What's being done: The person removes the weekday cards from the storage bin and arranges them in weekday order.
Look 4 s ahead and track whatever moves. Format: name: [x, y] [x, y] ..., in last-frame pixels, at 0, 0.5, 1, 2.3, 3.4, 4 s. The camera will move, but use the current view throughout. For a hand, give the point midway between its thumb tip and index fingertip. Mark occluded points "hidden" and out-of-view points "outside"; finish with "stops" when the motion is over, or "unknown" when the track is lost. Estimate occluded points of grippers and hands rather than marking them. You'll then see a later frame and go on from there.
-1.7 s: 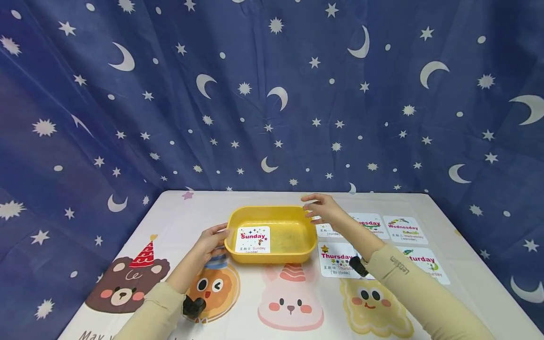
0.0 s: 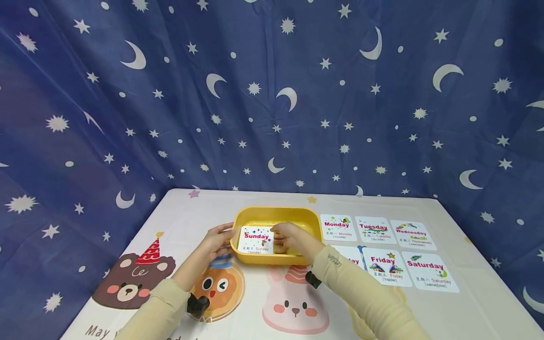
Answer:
white Sunday flashcard: [256, 240] [256, 236] [259, 230] [307, 235] [348, 279] [353, 297]
right hand: [270, 229] [263, 234] [269, 229] [319, 227] [357, 266] [364, 285]

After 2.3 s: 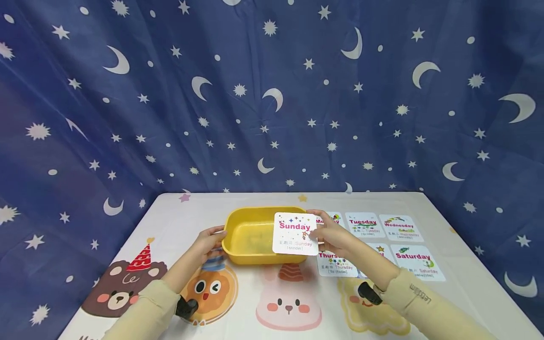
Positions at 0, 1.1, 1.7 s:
white Sunday flashcard: [296, 233] [338, 274] [343, 291]
right hand: [308, 225] [346, 261] [353, 280]

